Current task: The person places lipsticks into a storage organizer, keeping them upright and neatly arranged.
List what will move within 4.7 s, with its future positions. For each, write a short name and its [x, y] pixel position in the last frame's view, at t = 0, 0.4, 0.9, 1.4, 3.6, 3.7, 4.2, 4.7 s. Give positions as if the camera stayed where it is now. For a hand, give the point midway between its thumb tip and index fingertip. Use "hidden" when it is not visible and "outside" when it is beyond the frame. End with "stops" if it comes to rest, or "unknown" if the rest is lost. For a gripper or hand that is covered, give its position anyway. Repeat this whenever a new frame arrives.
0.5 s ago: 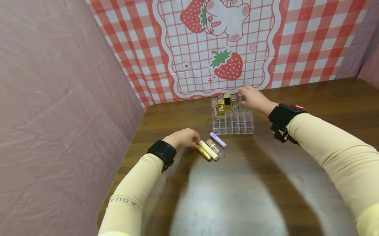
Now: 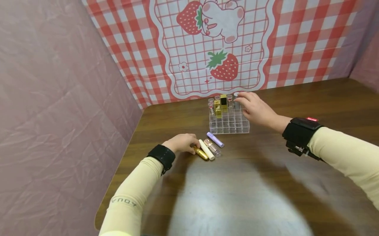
gold lipstick tube: [201, 153] [202, 138] [217, 127] [219, 127] [241, 104] stops
cream lipstick tube: [207, 150] [207, 150] [207, 150] [207, 150] [207, 150] [207, 150] [207, 148] [203, 142]
left hand: [199, 151] [199, 139] [213, 128] [215, 128] [197, 143] [198, 143] [199, 145] [196, 139]
right hand: [243, 105] [243, 111] [226, 129] [226, 129] [248, 110] [244, 117] [228, 143] [230, 143]

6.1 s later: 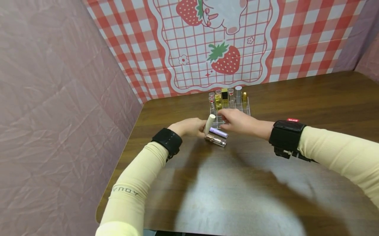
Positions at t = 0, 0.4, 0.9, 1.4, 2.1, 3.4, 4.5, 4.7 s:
cream lipstick tube: [209, 124] [211, 126] [211, 127] [215, 131] hidden [225, 106] stops
rose-gold lipstick with clear cap: [216, 141] [216, 141] [216, 141] [216, 141] [216, 141] [216, 141] [216, 135] [215, 129]
left hand: [208, 133] [213, 135] [212, 135] [211, 135] [203, 137] [201, 136] [210, 135] [210, 131]

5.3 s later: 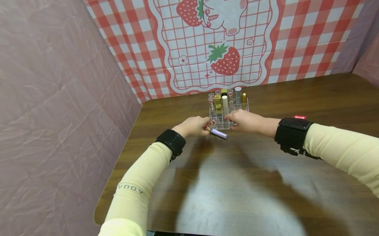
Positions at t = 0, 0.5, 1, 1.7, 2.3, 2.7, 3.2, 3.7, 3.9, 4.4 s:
rose-gold lipstick with clear cap: [211, 125] [210, 125] [213, 128] [221, 123] [231, 103] [231, 106] [231, 107] [232, 103] stops
left hand: [211, 130] [211, 132] [214, 134] [211, 135] [202, 138] [203, 137] [207, 133] [214, 132] [214, 135] [214, 132]
right hand: [231, 123] [229, 122] [219, 123] [225, 114] [236, 96] [234, 100] [235, 103] [236, 96] [236, 96] [231, 106]

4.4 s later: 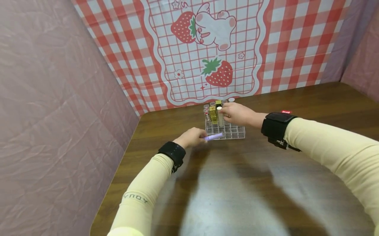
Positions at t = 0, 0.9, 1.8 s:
lavender lipstick tube: [213, 137] [214, 131] [233, 114]
right hand: [224, 116] [218, 122] [234, 107]

